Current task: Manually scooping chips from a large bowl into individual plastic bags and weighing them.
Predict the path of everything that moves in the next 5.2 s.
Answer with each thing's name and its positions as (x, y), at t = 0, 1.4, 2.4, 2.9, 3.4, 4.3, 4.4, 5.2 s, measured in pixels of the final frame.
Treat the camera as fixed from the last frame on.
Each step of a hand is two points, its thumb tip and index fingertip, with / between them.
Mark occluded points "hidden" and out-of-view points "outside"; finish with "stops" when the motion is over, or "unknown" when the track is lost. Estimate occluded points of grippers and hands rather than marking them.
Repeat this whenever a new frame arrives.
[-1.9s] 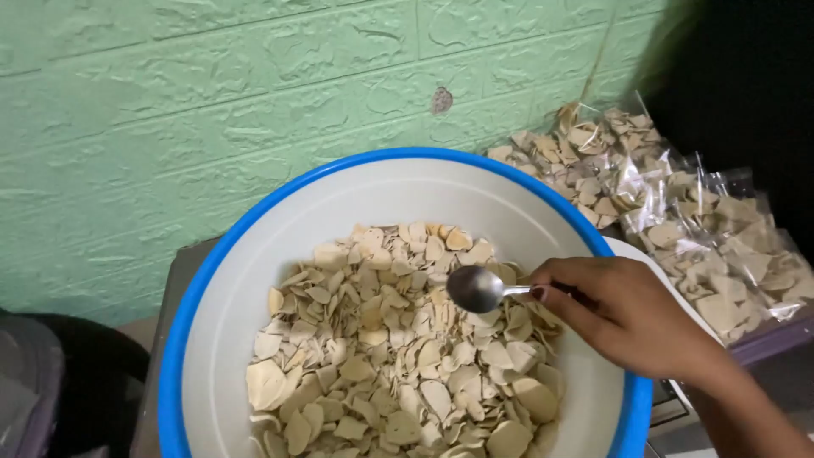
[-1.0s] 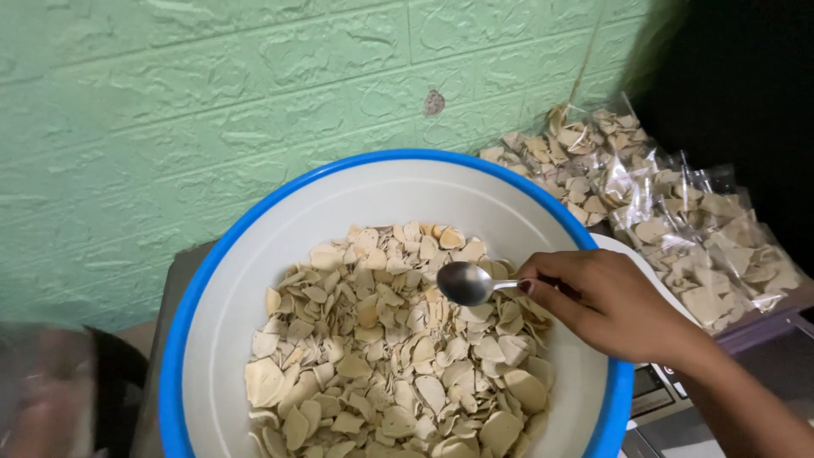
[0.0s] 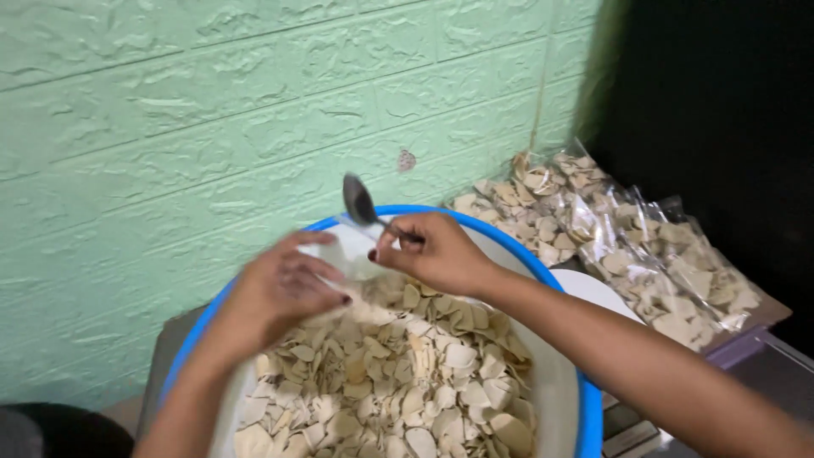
metal spoon: (373, 216) (379, 211) (364, 267) (369, 267) (353, 312) (433, 324) (453, 304) (507, 368)
clear plastic bag: (341, 270) (355, 293) (353, 296) (351, 305) (360, 331) (334, 318) (333, 320) (325, 320)
left hand: (338, 303)/(333, 241) (353, 311)/(350, 263) (354, 314)/(356, 268) (350, 341)/(354, 285) (359, 351)/(367, 294) (338, 340)/(328, 297) (337, 342)/(328, 299) (331, 339)/(327, 297)
right hand: (375, 261)/(380, 261) (388, 264)/(374, 263) (377, 310)/(364, 267) (385, 313)/(363, 257) (378, 349)/(332, 294) (461, 291)/(463, 298) (468, 270)/(468, 281) (499, 329)/(499, 328)

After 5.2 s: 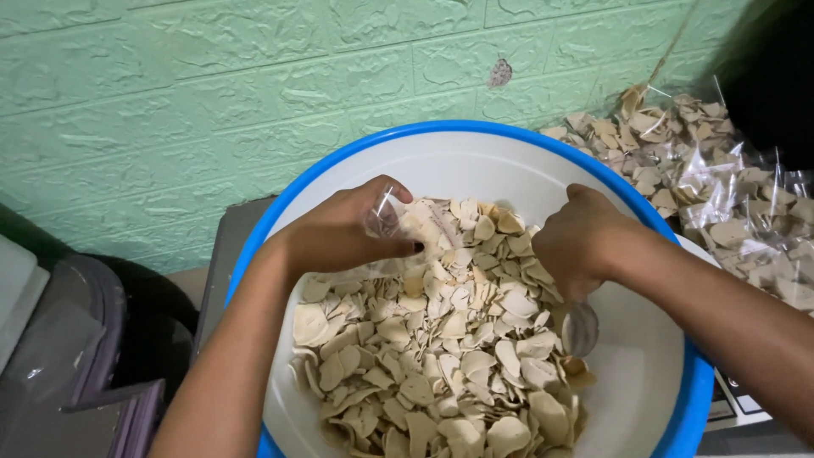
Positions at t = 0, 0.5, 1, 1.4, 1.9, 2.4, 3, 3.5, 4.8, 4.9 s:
metal spoon: (579, 318) (523, 418) (484, 359) (479, 405) (459, 255) (451, 252) (463, 288) (454, 320) (472, 239) (468, 234)
clear plastic bag: (407, 232) (409, 231) (404, 228) (405, 223) (404, 227) (404, 233) (404, 235) (409, 239) (428, 253) (429, 251)
left hand: (414, 253)/(410, 208) (415, 247)/(408, 205) (411, 248)/(403, 202) (413, 248)/(404, 196) (415, 242)/(402, 171) (414, 247)/(411, 192) (415, 247)/(399, 203) (419, 253)/(406, 213) (422, 293)/(431, 216) (428, 289)/(436, 213)
right hand: (581, 277)/(578, 277) (545, 364)/(537, 374) (496, 343)/(486, 355) (488, 391)/(474, 406) (503, 241)/(503, 243) (500, 242)/(490, 244) (482, 271)/(482, 283) (473, 297)/(481, 308) (506, 216)/(523, 229) (499, 223)/(516, 233)

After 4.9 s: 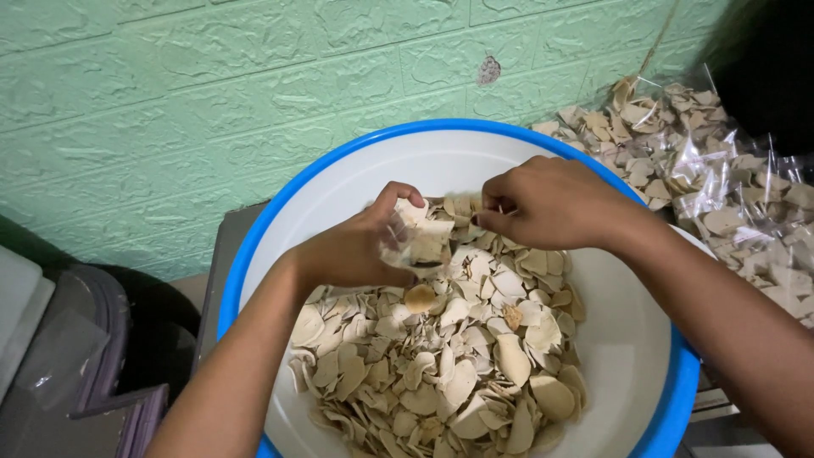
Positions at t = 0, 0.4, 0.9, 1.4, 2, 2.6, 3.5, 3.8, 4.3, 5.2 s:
metal spoon: (455, 232) (423, 231) (434, 208) (450, 183) (476, 262) (476, 278) (467, 303) (472, 304) (462, 307) (458, 211)
clear plastic bag: (417, 249) (421, 255) (419, 258) (407, 262) (395, 256) (399, 261) (403, 268) stops
left hand: (417, 287)/(423, 212) (439, 267)/(432, 200) (431, 250)/(423, 207) (394, 246)/(393, 238) (373, 233)/(360, 214) (387, 251)/(392, 227) (393, 261)/(402, 237) (391, 260)/(390, 244) (393, 262)/(397, 243) (396, 266)/(405, 246)
right hand: (485, 219)/(503, 228) (460, 226)/(463, 221) (469, 194)/(466, 189) (506, 182)/(504, 176) (510, 236)/(511, 232) (510, 247)/(514, 241) (489, 277)/(500, 274) (489, 276)/(504, 273) (477, 281)/(491, 281) (487, 189)/(506, 195)

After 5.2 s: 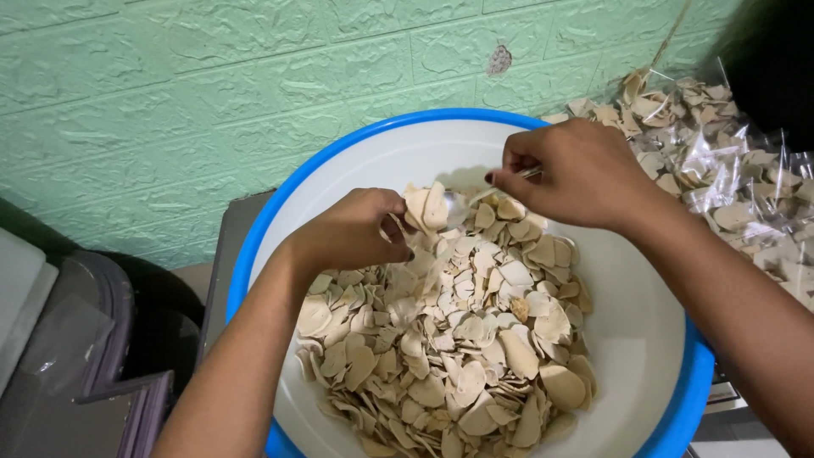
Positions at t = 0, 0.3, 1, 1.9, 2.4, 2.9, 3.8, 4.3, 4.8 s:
metal spoon: (471, 200) (450, 196) (496, 267) (495, 322) (488, 311) (465, 197) (484, 262) (470, 312) (472, 320)
left hand: (406, 254)/(415, 235) (402, 253)/(412, 235) (388, 242)/(406, 227) (399, 252)/(402, 227) (396, 253)/(406, 228) (410, 259)/(419, 235) (393, 236)/(397, 224) (392, 231)/(403, 224) (392, 224)/(416, 220)
right hand: (500, 178)/(519, 185) (494, 188)/(499, 184) (530, 237)/(534, 236) (507, 305)/(515, 302) (498, 287)/(514, 286) (503, 179)/(518, 186) (519, 233)/(532, 234) (491, 285)/(504, 281) (485, 305)/(494, 295)

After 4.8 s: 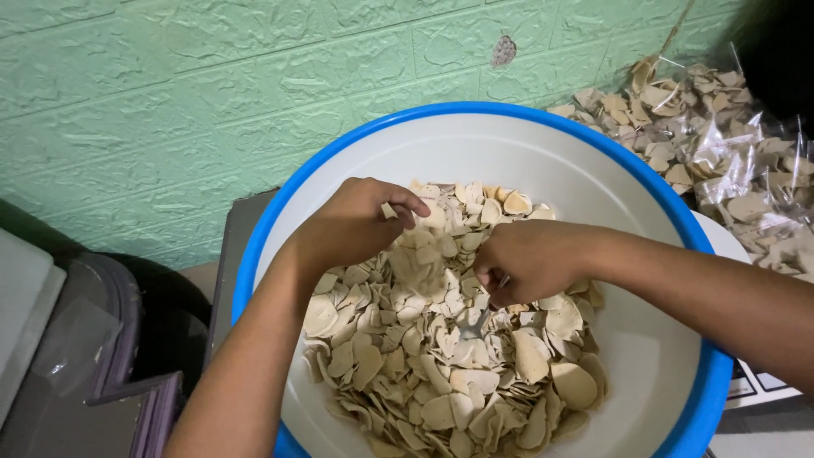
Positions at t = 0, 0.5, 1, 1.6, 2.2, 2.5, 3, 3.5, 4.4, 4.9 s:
metal spoon: (480, 318) (472, 310) (471, 200) (430, 191) (474, 139) (474, 149) (455, 118) (455, 238) (441, 269) (463, 318)
clear plastic bag: (422, 248) (421, 251) (438, 256) (448, 235) (457, 176) (449, 178) (415, 164) (414, 159) (416, 164) (419, 168)
left hand: (397, 223)/(422, 217) (393, 229)/(417, 217) (422, 251)/(438, 238) (430, 230)/(448, 198) (450, 239)/(412, 128) (449, 235)/(445, 184) (434, 212)/(434, 154) (437, 196)/(429, 151) (433, 201)/(430, 161) (434, 205)/(430, 165)
right hand: (493, 303)/(502, 292) (483, 269)/(496, 271) (500, 179)/(514, 185) (475, 255)/(479, 205) (487, 166)/(480, 164) (492, 162)/(479, 156) (508, 145)/(504, 157) (518, 223)/(502, 221) (487, 244)/(494, 249) (499, 276)/(516, 284)

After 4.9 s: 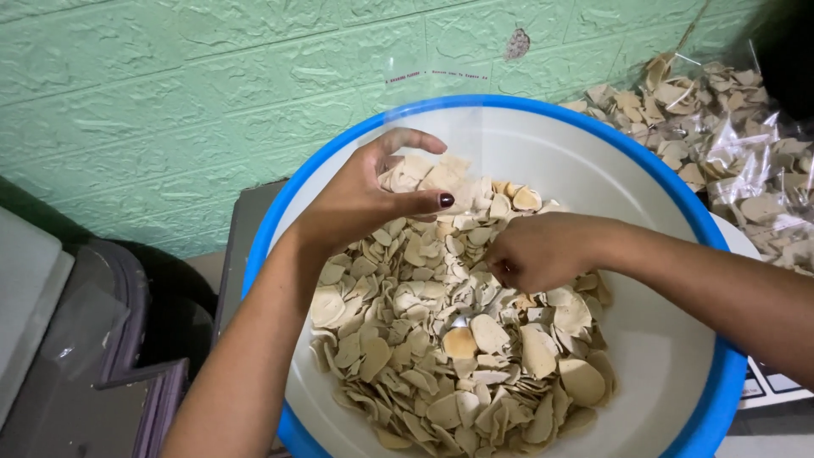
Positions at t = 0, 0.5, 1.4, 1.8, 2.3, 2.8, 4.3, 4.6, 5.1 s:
metal spoon: (471, 313) (495, 321) (493, 188) (474, 174) (502, 182) (503, 281) (482, 317) (479, 313) (480, 292)
clear plastic bag: (432, 160) (434, 164) (429, 202) (445, 220) (445, 205) (442, 184) (432, 185) (432, 182) (430, 173)
left hand: (447, 198)/(443, 157) (450, 211)/(442, 165) (418, 253)/(426, 204) (433, 263)/(463, 218) (447, 253)/(457, 217) (442, 221)/(446, 175) (441, 219)/(441, 175) (445, 215)/(444, 170) (433, 212)/(432, 165)
right hand: (507, 271)/(525, 280) (506, 298)/(514, 303) (534, 148)/(564, 174) (508, 157)/(531, 154) (545, 169)/(556, 175) (530, 252)/(538, 246) (499, 290)/(511, 278) (493, 283)/(508, 272) (486, 263)/(511, 250)

